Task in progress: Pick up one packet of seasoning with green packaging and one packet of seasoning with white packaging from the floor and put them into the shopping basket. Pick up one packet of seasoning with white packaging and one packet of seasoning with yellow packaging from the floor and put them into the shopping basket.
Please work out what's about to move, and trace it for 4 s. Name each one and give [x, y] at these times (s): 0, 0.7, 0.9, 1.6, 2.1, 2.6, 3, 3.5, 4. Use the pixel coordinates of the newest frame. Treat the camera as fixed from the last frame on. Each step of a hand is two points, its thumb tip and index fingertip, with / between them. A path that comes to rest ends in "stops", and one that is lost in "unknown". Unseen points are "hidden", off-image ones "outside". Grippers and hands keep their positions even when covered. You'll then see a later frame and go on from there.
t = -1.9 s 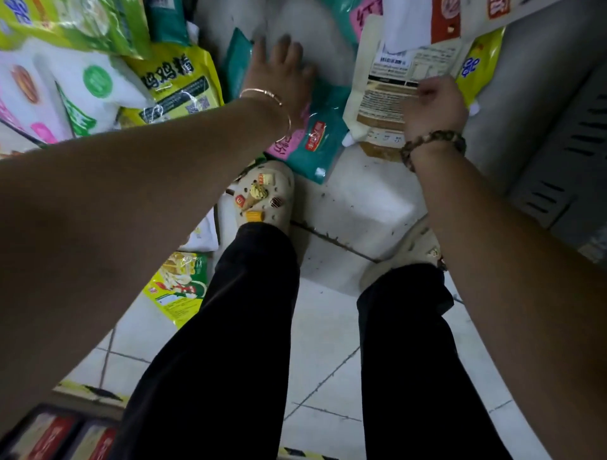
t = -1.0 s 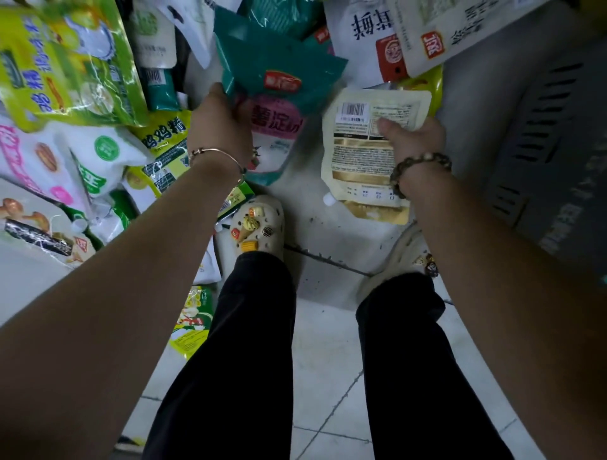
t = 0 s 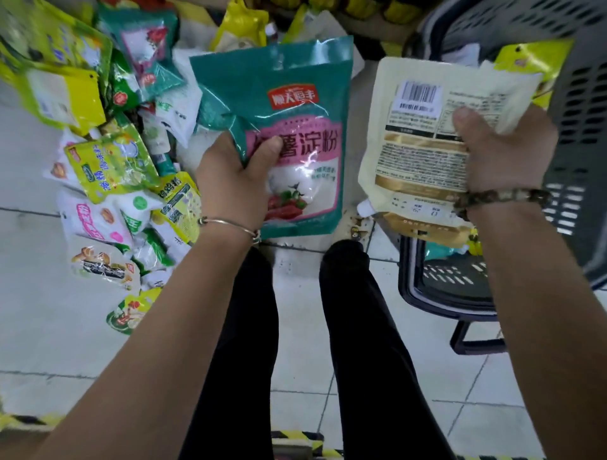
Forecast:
teal and pink starch packet: [283, 138] [488, 187] [457, 207] [451, 203] [451, 198] [451, 209] stops
cream and gold spout pouch: [436, 147] [547, 202] [524, 206] [511, 195] [511, 187] [517, 195] stops
off-white spout pouch with green print: [330, 30] [330, 30] [330, 30] [330, 30] [330, 30] [330, 30] [330, 30] [313, 72] [314, 95]
left hand: [270, 135]/[260, 144] [482, 189]/[461, 193] [454, 203]/[437, 207] [438, 233]/[459, 189] [445, 233]/[453, 187] [351, 114]/[341, 69] [249, 131]/[237, 109] [266, 134]/[257, 122] [247, 120]/[248, 117]
right hand: [457, 105]/[479, 97] [558, 169]/[578, 174] [534, 177]/[556, 182] [483, 220]/[505, 190] [455, 209]/[488, 189] [451, 93]/[475, 70] [309, 103]/[312, 100] [320, 84]/[310, 100] [326, 104]/[329, 94]

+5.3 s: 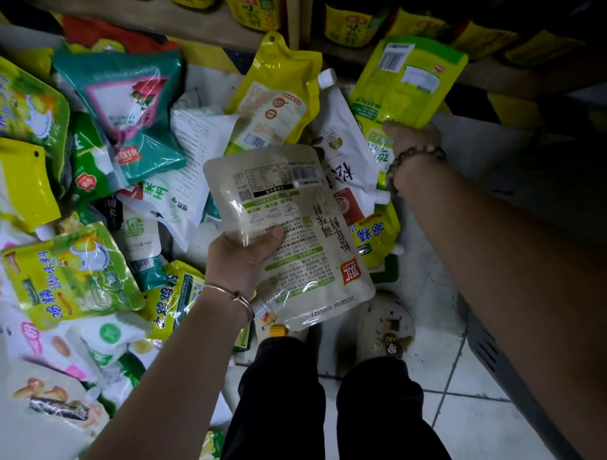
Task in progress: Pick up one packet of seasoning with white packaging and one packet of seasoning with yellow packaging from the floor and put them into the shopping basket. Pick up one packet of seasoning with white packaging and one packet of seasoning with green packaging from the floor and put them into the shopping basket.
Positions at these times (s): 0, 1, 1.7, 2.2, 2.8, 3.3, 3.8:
off-white spout pouch with green print: [289, 232] [340, 304] hidden outside outside outside outside
yellow and lime green seasoning pouch: [403, 95] hidden hidden outside outside outside outside
left hand: [283, 231]/[277, 225] [304, 366]/[315, 345] unknown

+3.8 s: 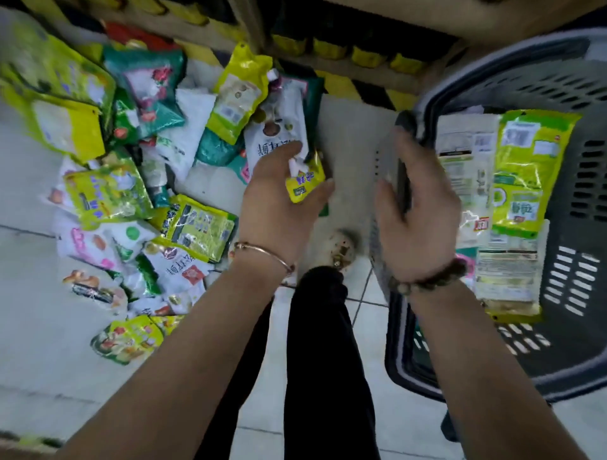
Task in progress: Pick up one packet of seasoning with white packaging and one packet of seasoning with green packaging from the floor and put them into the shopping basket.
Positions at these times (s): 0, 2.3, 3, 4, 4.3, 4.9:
white mushroom seasoning pouch: [277, 128] [215, 205] [194, 200] [453, 290] [447, 278] [469, 280]
teal and pink starch packet: [241, 169] [265, 160] [319, 171] [527, 309] [512, 290] [531, 288]
left hand: [329, 177]/[302, 141] [216, 208]/[209, 208] [194, 208]/[182, 201] [443, 299]/[435, 288] [419, 281]/[412, 272] [455, 288]/[449, 239]
right hand: [385, 178]/[400, 130] [265, 160]/[287, 162] [325, 169]/[354, 170] [554, 314]/[584, 311] [523, 308]/[529, 300] [556, 286]/[563, 302]

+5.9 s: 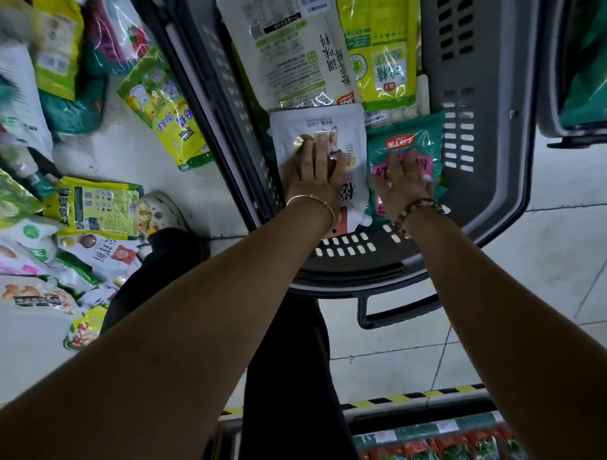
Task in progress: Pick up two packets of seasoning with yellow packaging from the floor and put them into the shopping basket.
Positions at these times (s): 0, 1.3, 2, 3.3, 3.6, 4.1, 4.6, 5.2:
white mushroom seasoning pouch: [321, 166] hidden hidden hidden [324, 195] stops
teal and pink starch packet: [406, 163] hidden hidden [396, 175] stops
yellow-green pouch with chef chicken: [166, 106] [166, 106] [145, 141] [19, 166] outside [166, 73] [288, 34] [295, 47]
yellow spout pouch with green base: [197, 160] [203, 153] [180, 110] [123, 127] [104, 113] [340, 99] [395, 35] [387, 26]
left hand: [344, 201]/[341, 147] [147, 161]/[135, 147] [144, 155]/[148, 153] [22, 181]/[7, 177] outside [149, 102]/[119, 84] [283, 55]/[257, 47] [310, 119]/[305, 50]
right hand: [369, 176]/[392, 151] [187, 125]/[206, 109] [169, 153]/[170, 143] [121, 128]/[132, 105] [99, 116]/[114, 77] [351, 99]/[376, 65] [402, 22]/[423, 5] [324, 86]/[353, 36]

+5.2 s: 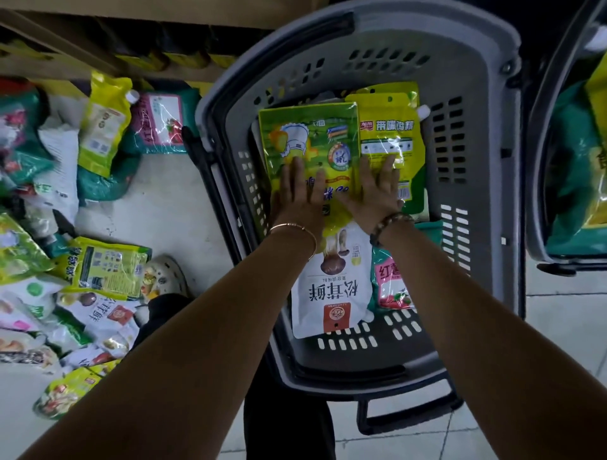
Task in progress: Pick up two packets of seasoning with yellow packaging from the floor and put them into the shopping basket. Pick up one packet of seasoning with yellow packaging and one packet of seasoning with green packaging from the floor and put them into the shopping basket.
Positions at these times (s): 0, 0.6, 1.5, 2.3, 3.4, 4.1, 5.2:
yellow-green pouch with chef chicken: [311, 163] [306, 219] stops
yellow spout pouch with green base: [391, 154] [381, 145] hidden hidden hidden hidden hidden
yellow spout pouch with white hen: [105, 123] [105, 123] [105, 123] [106, 106] outside [41, 93] [318, 148]
teal and pink starch packet: [161, 121] [161, 121] [161, 121] [154, 125] [115, 134] [145, 157] [390, 185]
left hand: [320, 220]/[319, 166] [298, 191]/[297, 141] [106, 191]/[84, 170] [100, 133]/[98, 119] outside/[5, 148] outside/[21, 128] [335, 138]/[385, 108]
right hand: [334, 194]/[361, 155] [326, 172]/[356, 124] [167, 169]/[174, 161] [172, 124]/[170, 124] [136, 132]/[138, 120] [188, 171]/[177, 149] [392, 203]/[400, 211]

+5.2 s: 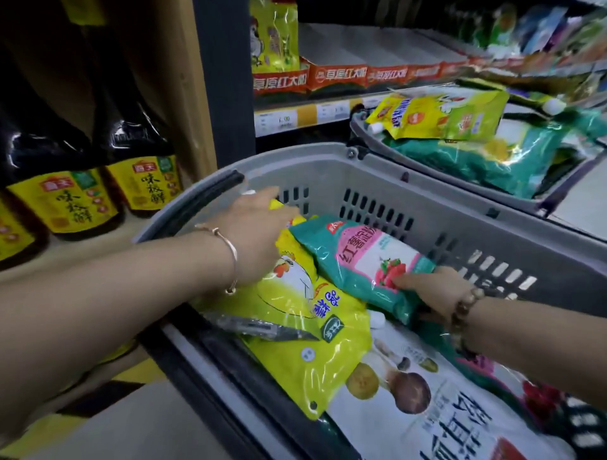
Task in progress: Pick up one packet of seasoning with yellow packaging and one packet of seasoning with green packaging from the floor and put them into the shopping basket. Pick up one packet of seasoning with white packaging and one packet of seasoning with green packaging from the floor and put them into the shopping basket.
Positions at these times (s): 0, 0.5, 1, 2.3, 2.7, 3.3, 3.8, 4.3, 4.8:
teal and pink starch packet: [365, 264] [354, 246] [354, 247] hidden hidden hidden hidden hidden hidden
left hand: [281, 242]/[300, 194] [313, 303]/[300, 241] [309, 297]/[295, 239] outside outside outside outside outside outside
right hand: [385, 279]/[401, 286] [319, 272]/[319, 225] [314, 268]/[313, 231] outside outside outside outside outside outside

